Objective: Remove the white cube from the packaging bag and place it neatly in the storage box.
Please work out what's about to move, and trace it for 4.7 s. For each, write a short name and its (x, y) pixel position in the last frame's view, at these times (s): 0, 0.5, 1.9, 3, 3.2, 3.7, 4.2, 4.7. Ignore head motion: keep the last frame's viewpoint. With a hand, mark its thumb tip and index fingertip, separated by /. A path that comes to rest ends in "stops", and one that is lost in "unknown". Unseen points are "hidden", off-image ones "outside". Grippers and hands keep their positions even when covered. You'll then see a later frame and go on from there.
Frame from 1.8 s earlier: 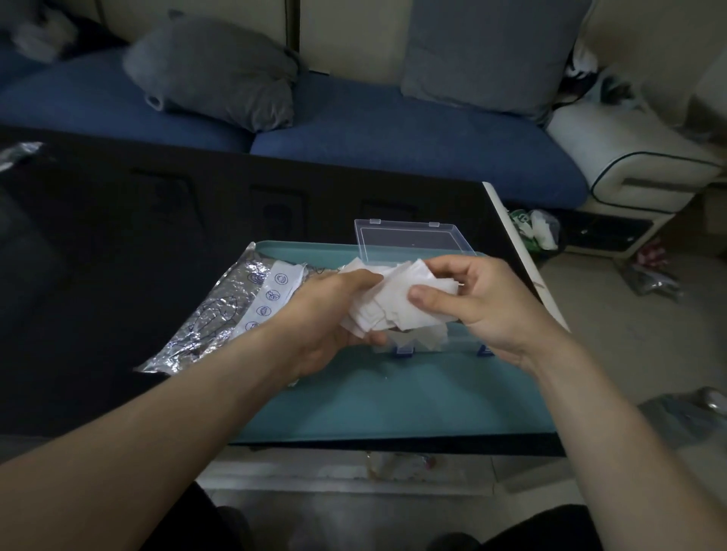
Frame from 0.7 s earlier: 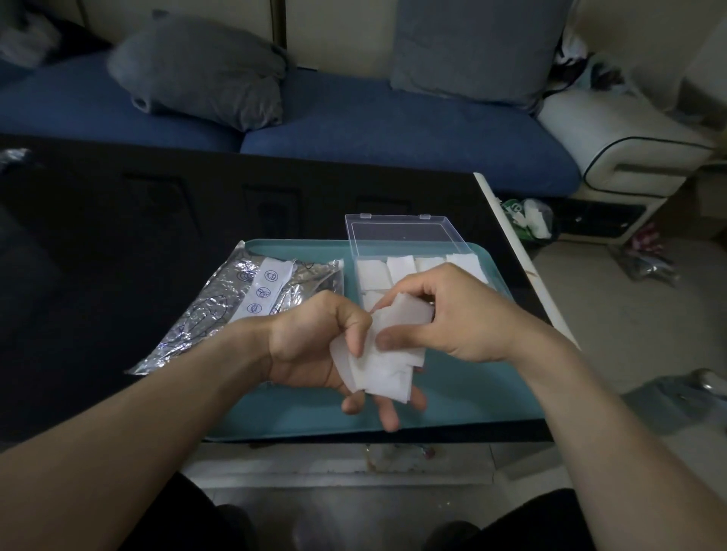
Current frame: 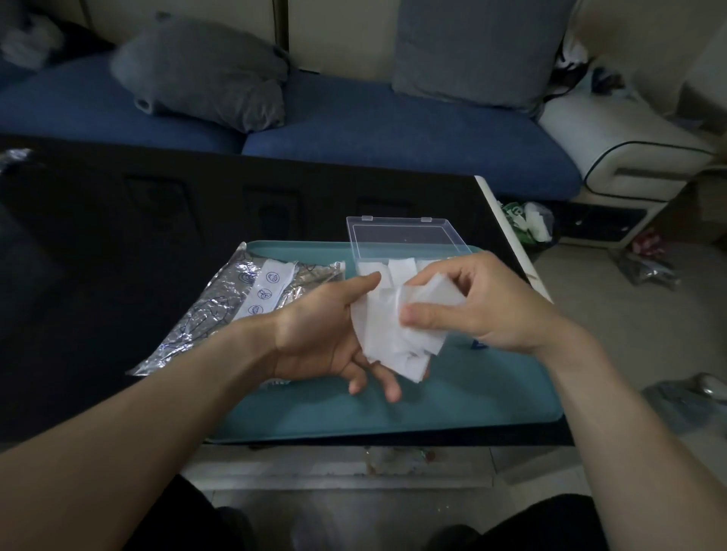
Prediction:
stack of white square pads: (403, 324) (391, 321) (410, 296) (385, 306) (372, 301) (370, 313) (379, 305) (365, 298)
left hand: (387, 276)/(434, 334) (357, 247)/(438, 322) (380, 293)/(388, 296) (416, 303)/(429, 307) (412, 300)/(424, 292) (410, 299)/(416, 294) (414, 276)/(419, 288) (398, 293)/(398, 275)
right hand: (406, 316)/(403, 302) (370, 313)/(379, 298) (425, 296)/(430, 272) (392, 289)/(378, 262) (379, 341)/(371, 240) (359, 353)/(359, 277) (362, 356)/(365, 256) (409, 320)/(433, 308)

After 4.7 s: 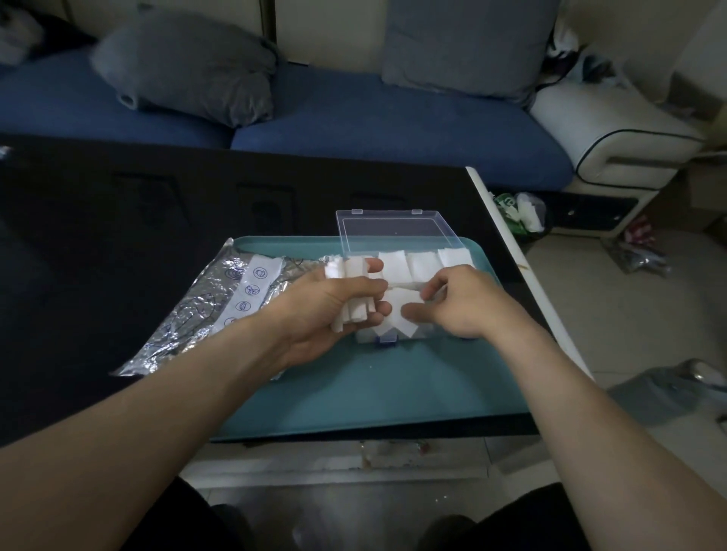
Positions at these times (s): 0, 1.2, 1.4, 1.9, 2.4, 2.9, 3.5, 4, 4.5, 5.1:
stack of white square pads: (352, 292) (357, 298) (350, 284) (359, 266) (373, 283) (373, 289) (374, 300) (386, 300) (376, 304) (370, 301)
single white square pad: (400, 312) (409, 302) (409, 288) (425, 234) (404, 254) hidden hidden hidden hidden hidden
left hand: (386, 286)/(386, 268) (367, 311)/(349, 284) (380, 302)/(367, 283) (412, 283)/(394, 252) (373, 234)/(422, 259) (394, 254)/(408, 268) (416, 272)/(420, 280) (406, 266)/(427, 283) (416, 260)/(430, 282) (429, 294)/(422, 292)
right hand: (398, 314)/(423, 300) (423, 308)/(430, 321) (411, 299)/(417, 298) (421, 247)/(431, 237) (408, 264)/(412, 263) (362, 316)/(380, 239) (351, 354)/(357, 256) (354, 344)/(361, 267) (349, 356)/(351, 265) (350, 361)/(353, 265)

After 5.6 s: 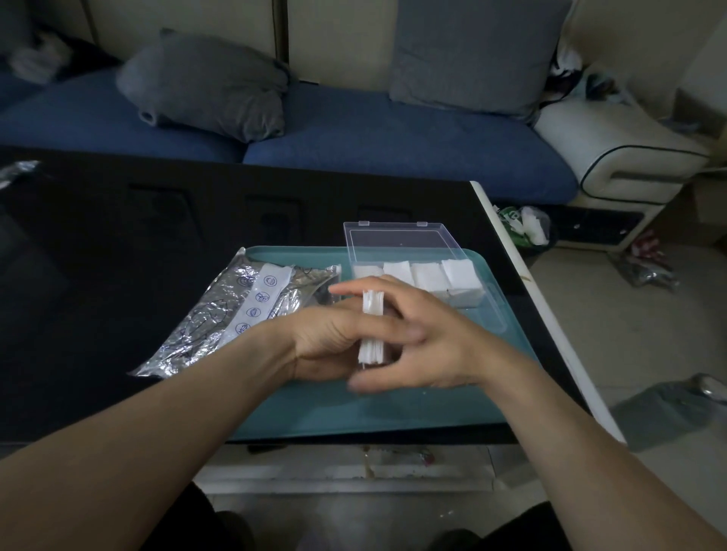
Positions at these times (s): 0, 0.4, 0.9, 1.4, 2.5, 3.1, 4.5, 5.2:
stack of white square pads: (373, 327) (384, 348) (455, 306) (442, 321) (424, 324) stops
stack of white square pads: hidden hidden hidden hidden (290, 328) (273, 336) (325, 300) (342, 278)
silver foil packaging bag: (234, 312) (234, 312) (234, 312) (234, 312) (246, 330) (247, 330) (248, 334) (225, 319)
left hand: (419, 345)/(428, 331) (419, 395)/(433, 361) (391, 309)/(401, 300) (413, 358)/(414, 325) (241, 284)/(247, 289) (238, 289)/(241, 298) (305, 299)/(298, 253) (324, 302)/(321, 254)
right hand: (353, 383)/(333, 288) (402, 351)/(386, 326) (461, 287)/(441, 277) (437, 312)/(465, 301) (283, 353)/(298, 298) (286, 328)/(272, 310) (341, 301)/(354, 290) (364, 288)/(379, 277)

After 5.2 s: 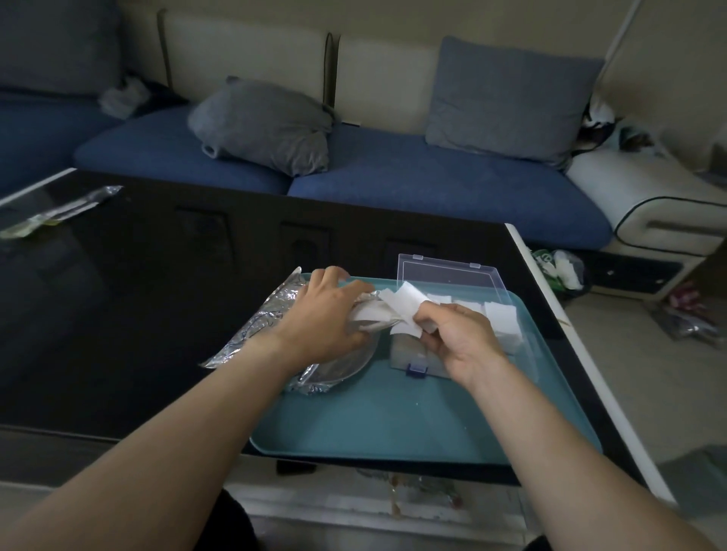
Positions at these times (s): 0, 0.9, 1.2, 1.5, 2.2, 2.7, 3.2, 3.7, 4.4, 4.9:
stack of white square pads: (392, 309) (410, 284) (396, 292) (375, 283) (387, 291) (403, 316) (392, 293) (411, 305) (405, 284) (393, 283)
silver foil packaging bag: (286, 339) (282, 324) stops
left hand: (374, 331)/(373, 286) (399, 301)/(413, 291) (403, 301)/(414, 297) (382, 294)/(384, 282) (390, 295)/(396, 298) (410, 328)/(420, 329) (396, 295)/(407, 298) (426, 319)/(415, 326) (410, 280)/(415, 277) (407, 287)/(404, 284)
right hand: (412, 321)/(427, 311) (432, 286)/(455, 287) (416, 286)/(431, 299) (437, 270)/(434, 278) (413, 294)/(419, 292) (413, 305)/(417, 286) (460, 269)/(460, 264) (414, 293)/(421, 288) (422, 279)/(415, 285) (411, 289)/(421, 280)

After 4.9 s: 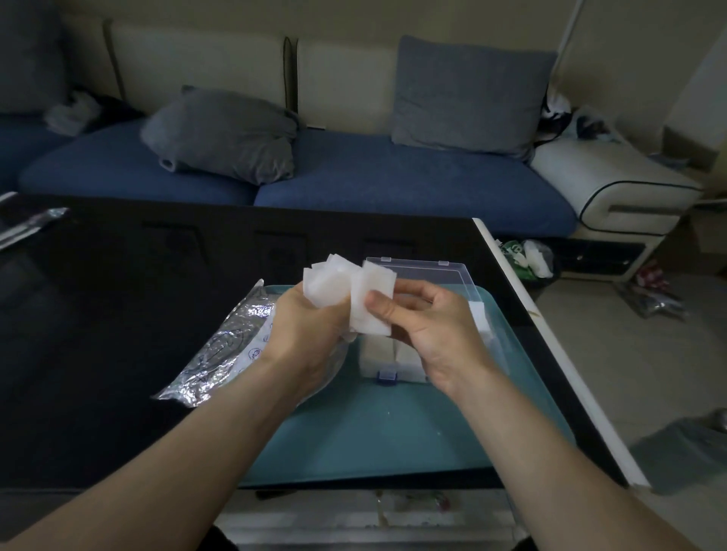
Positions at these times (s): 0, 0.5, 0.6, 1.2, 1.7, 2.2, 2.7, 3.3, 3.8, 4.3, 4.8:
stack of white square pads: (350, 292) (355, 290) (353, 290) (363, 284) (352, 300) (359, 290) (367, 299) (367, 310) (380, 310) (391, 323) (395, 328)
left hand: (365, 295)/(363, 292) (349, 285)/(347, 282) (354, 287)/(350, 279) (340, 268)/(353, 274) (348, 271)/(348, 275) (354, 294)/(347, 286) (364, 278)/(380, 289) (357, 303)/(362, 307) (368, 312)/(366, 312) (408, 320)/(406, 329) (435, 309)/(435, 314)
right hand: (367, 297)/(380, 285) (393, 284)/(391, 277) (383, 295)/(383, 286) (396, 286)/(394, 276) (362, 311)/(367, 304) (414, 276)/(394, 270) (382, 300)/(387, 292) (388, 328)/(391, 312) (405, 345)/(418, 305) (410, 362)/(418, 333) (374, 375)/(383, 281)

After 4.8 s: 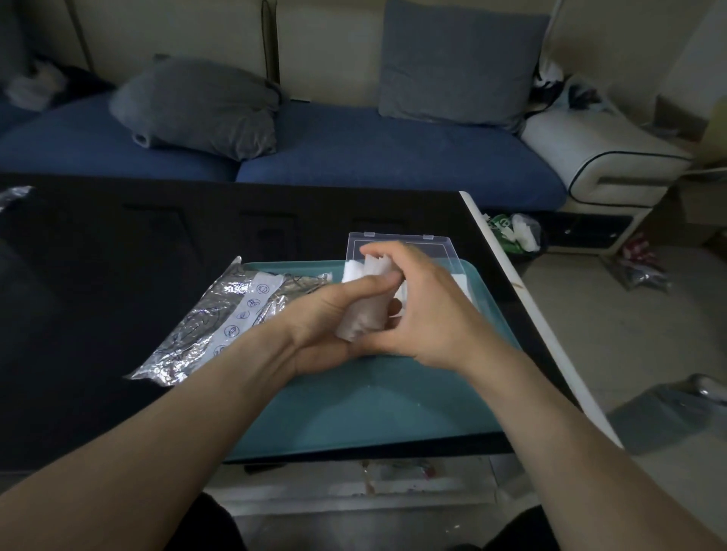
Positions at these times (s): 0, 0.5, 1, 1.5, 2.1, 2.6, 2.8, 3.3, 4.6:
stack of white square pads: (369, 300) (367, 285) (357, 304) (345, 339) (337, 336) (348, 275) (368, 274) (368, 283) (383, 317)
left hand: (409, 279)/(411, 285) (395, 290)/(407, 278) (399, 297)/(404, 288) (384, 364)/(380, 354) (374, 327)/(380, 350) (364, 276)/(365, 276) (391, 269)/(384, 280) (394, 272)/(391, 299) (401, 279)/(411, 332)
right hand: (349, 348)/(357, 253) (349, 337)/(366, 238) (354, 336)/(333, 255) (355, 352)/(327, 299) (353, 337)/(347, 317) (418, 273)/(418, 261) (411, 274)/(396, 266) (400, 286)/(376, 295) (352, 360)/(376, 284)

